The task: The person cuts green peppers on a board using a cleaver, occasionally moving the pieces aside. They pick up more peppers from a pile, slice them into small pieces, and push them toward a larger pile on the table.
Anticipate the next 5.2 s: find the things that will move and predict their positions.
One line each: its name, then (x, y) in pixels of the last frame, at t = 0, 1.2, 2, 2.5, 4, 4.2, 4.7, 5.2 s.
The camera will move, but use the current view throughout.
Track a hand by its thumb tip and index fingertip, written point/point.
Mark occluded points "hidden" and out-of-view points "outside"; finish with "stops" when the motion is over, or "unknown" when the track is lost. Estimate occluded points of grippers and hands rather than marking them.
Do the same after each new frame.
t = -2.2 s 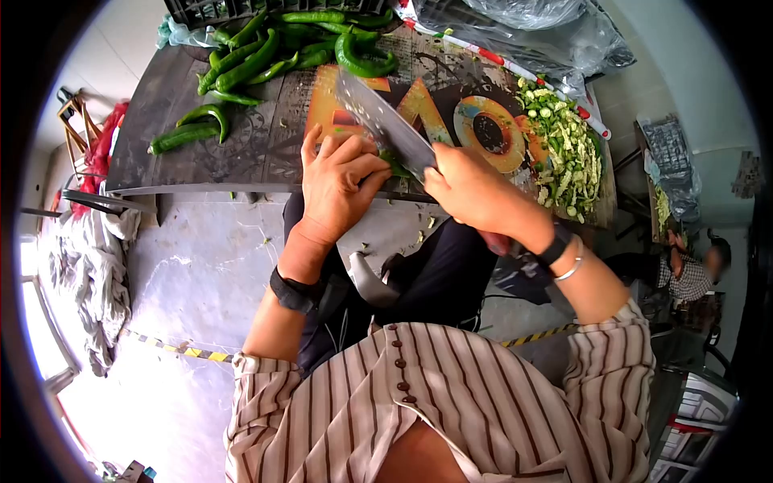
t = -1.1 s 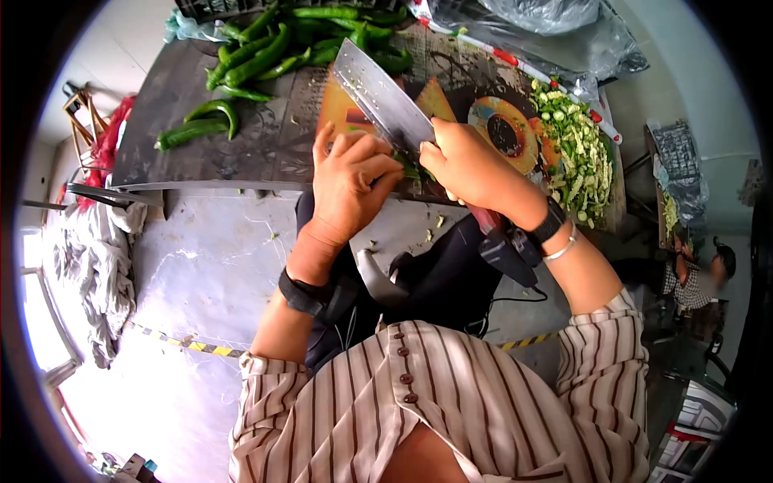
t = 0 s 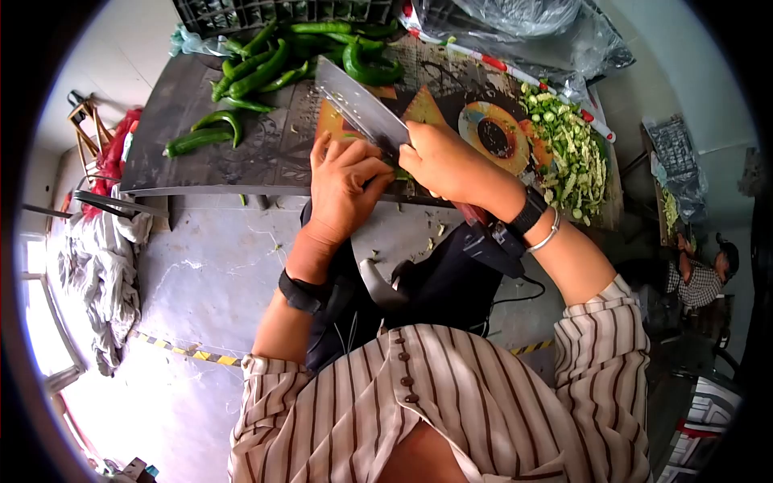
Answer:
cleaver with reddish handle: (362, 106) hidden (360, 126) (377, 116) (478, 112) (494, 154) (513, 194) (500, 205)
green pepper strips: (399, 174) (395, 175) (396, 180) (393, 177) (415, 162) stops
left hand: (386, 174)/(384, 170) (381, 172)/(380, 171) (382, 173)/(377, 170) (379, 176)/(381, 171) (378, 175)/(380, 165) (384, 175)/(395, 158) (349, 180)/(354, 145) (375, 178)/(377, 145)

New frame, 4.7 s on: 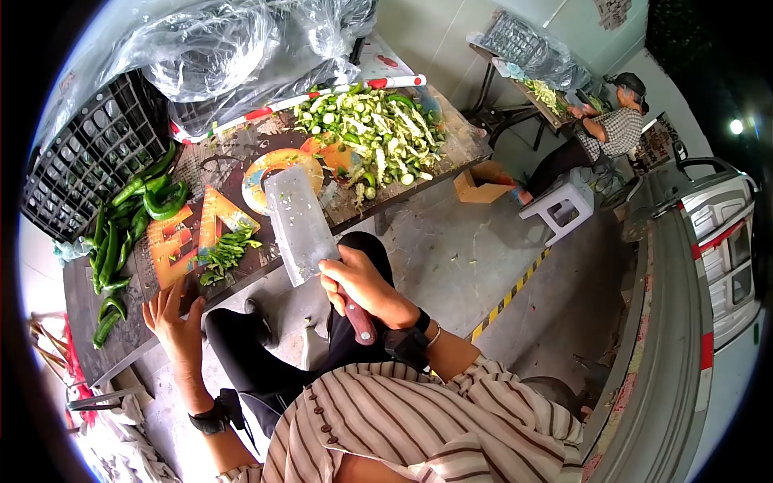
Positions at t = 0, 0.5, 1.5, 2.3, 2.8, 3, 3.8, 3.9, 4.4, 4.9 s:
cleaver with reddish handle: (301, 225) (299, 242) (247, 255) (243, 261) (250, 252) (266, 239) (293, 50) (303, 106) (297, 200) (289, 196)
green pepper strips: (227, 252) (227, 252) (238, 243) (233, 249) (238, 239) (253, 223) hidden hidden hidden hidden
left hand: (193, 300)/(178, 275) (202, 290)/(187, 266) (225, 253)/(221, 234) (213, 257)/(212, 252) (172, 258)/(165, 247) (169, 257)/(162, 248) (167, 260)/(162, 252) (168, 259)/(164, 251) (170, 257)/(169, 251) (173, 256)/(171, 251)
right hand: (320, 260)/(324, 269) (327, 276)/(328, 280) (275, 288)/(278, 290) (275, 290)/(278, 293) (280, 282)/(283, 286) (299, 270)/(299, 278) (319, 79)/(326, 102) (324, 144)/(331, 160) (310, 234)/(314, 244) (311, 237)/(315, 244)

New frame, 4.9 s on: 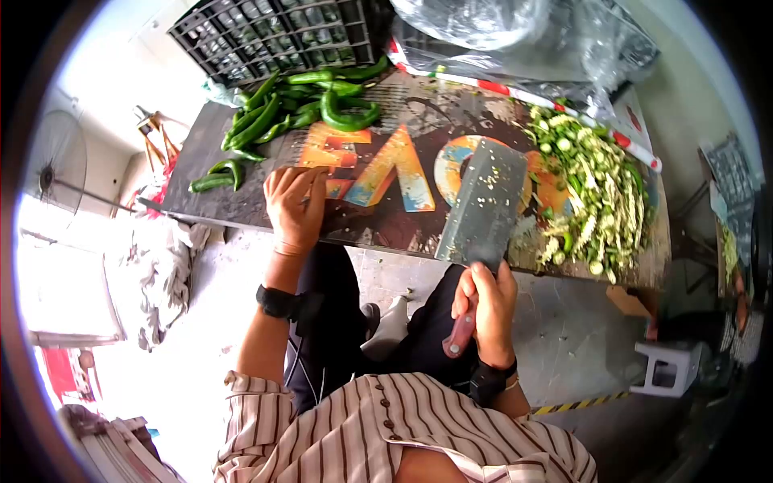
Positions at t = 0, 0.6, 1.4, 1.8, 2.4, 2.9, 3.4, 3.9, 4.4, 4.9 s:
cleaver with reddish handle: (484, 203) (481, 197) (483, 204) (481, 203) (479, 204) (459, 173) (435, 167) (445, 142) (477, 190) (442, 213)
long green pepper: hidden hidden hidden hidden (387, 202) (396, 201) (395, 203) (397, 205) (377, 190) (372, 186)
left hand: (322, 174)/(323, 167) (319, 179)/(320, 173) (308, 85)/(322, 64) (320, 73)/(324, 59) (424, 211)/(426, 178) (398, 206)/(397, 192) (397, 208)/(397, 195) (398, 211)/(398, 198) (386, 196)/(385, 176) (374, 192)/(371, 173)
right hand: (478, 261)/(475, 269) (478, 258)/(474, 272) (477, 258)/(472, 272) (479, 258)/(472, 272) (478, 257)/(475, 265) (480, 235)/(487, 246) (463, 216)/(471, 228) (461, 179)/(463, 184) (498, 229)/(498, 234) (470, 251)/(469, 254)

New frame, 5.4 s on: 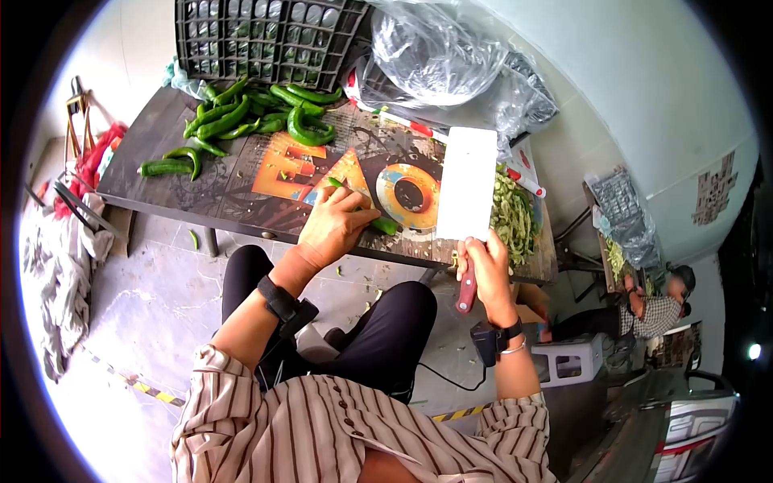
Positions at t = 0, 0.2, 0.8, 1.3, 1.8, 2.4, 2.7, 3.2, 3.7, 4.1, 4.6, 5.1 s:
cleaver with reddish handle: (466, 184) (434, 187) (409, 179) (410, 183) (406, 185) (396, 184) (375, 172) (354, 154) (350, 154) (318, 148) (336, 166) (401, 225)
left hand: (366, 221)/(375, 212) (367, 224)/(375, 213) (363, 227)/(370, 219) (364, 227)/(367, 220) (362, 229)/(366, 222) (362, 230)/(365, 224) (360, 229)/(363, 224) (363, 224)/(364, 217) (348, 208)/(348, 202) stops
right hand: (466, 236)/(464, 240) (440, 237)/(443, 242) (415, 231)/(420, 239) (413, 237)/(415, 240) (410, 240)/(412, 242) (402, 239)/(405, 239) (387, 224)/(392, 227) (372, 201)/(383, 205) (372, 202)/(382, 206) (353, 181)/(364, 182) (371, 198)/(382, 197) (434, 257)/(444, 255)

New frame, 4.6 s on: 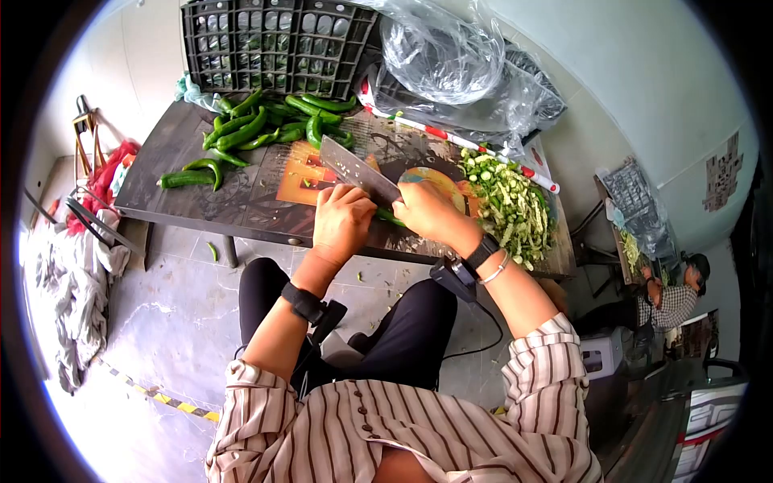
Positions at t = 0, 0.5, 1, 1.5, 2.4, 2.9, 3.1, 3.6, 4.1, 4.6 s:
cleaver with reddish handle: (359, 171) (425, 226) (484, 217) (483, 245) (453, 190) (453, 194) (448, 171) (411, 162) (486, 161) (451, 189)
long green pepper: (382, 214) (384, 212) (390, 213) (395, 218) (404, 232) (397, 221) (397, 222) (393, 225) (405, 224) (400, 231)
left hand: (371, 209)/(372, 205) (374, 208)/(374, 206) (374, 210)/(378, 202) (374, 211)/(397, 186) (391, 223)/(398, 221) (393, 226)/(392, 207) (394, 228)/(392, 207) (393, 226)/(387, 216) (393, 226)/(388, 219) (395, 239)/(391, 228)
right hand: (394, 201)/(404, 200) (458, 255)/(467, 253) (493, 266)/(490, 267) (478, 282)/(479, 289) (436, 229)/(439, 238) (435, 229)/(436, 232) (430, 215)/(433, 221) (408, 212)/(416, 218) (474, 200)/(476, 202) (436, 237)/(436, 242)

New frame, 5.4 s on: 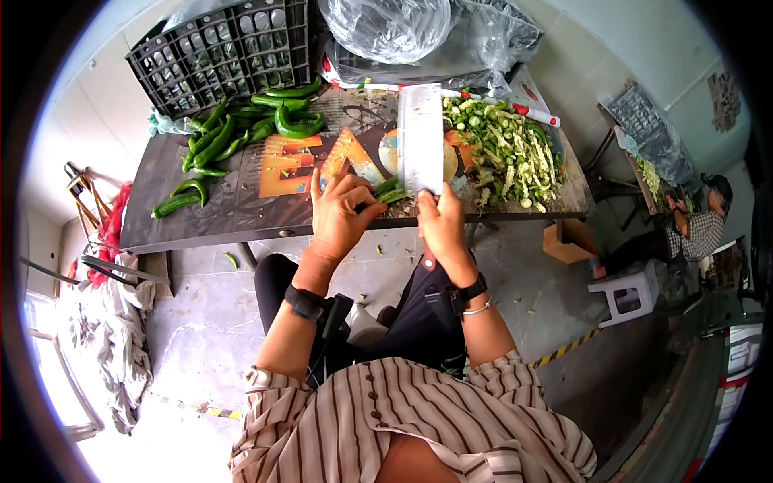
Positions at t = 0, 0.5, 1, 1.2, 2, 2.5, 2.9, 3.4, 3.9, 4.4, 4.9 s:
cleaver with reddish handle: (422, 139) (476, 141) (459, 121) (490, 125) (452, 166) (376, 195) (425, 176) (373, 202) (378, 192) (351, 210) (494, 154)
long green pepper: (382, 193) (393, 189) (365, 183) (362, 178) (348, 184) (311, 170) (328, 188) (324, 193) (326, 193) (302, 170) (341, 182)
left hand: (381, 205)/(371, 204) (380, 205)/(371, 203) (359, 194)/(348, 178) (352, 184)/(348, 165) (339, 195)/(342, 177) (310, 179)/(306, 161) (322, 194)/(325, 179) (323, 198)/(324, 183) (323, 198)/(325, 183) (298, 182)/(293, 167) (332, 188)/(333, 168)
right hand: (421, 191)/(425, 194) (463, 190)/(464, 193) (453, 159)/(455, 158) (478, 166)/(478, 167) (454, 204)/(456, 209) (400, 231)/(398, 236) (436, 212)/(435, 218) (400, 237)/(402, 243) (402, 228)/(403, 231) (377, 240)/(379, 246) (498, 179)/(497, 183)

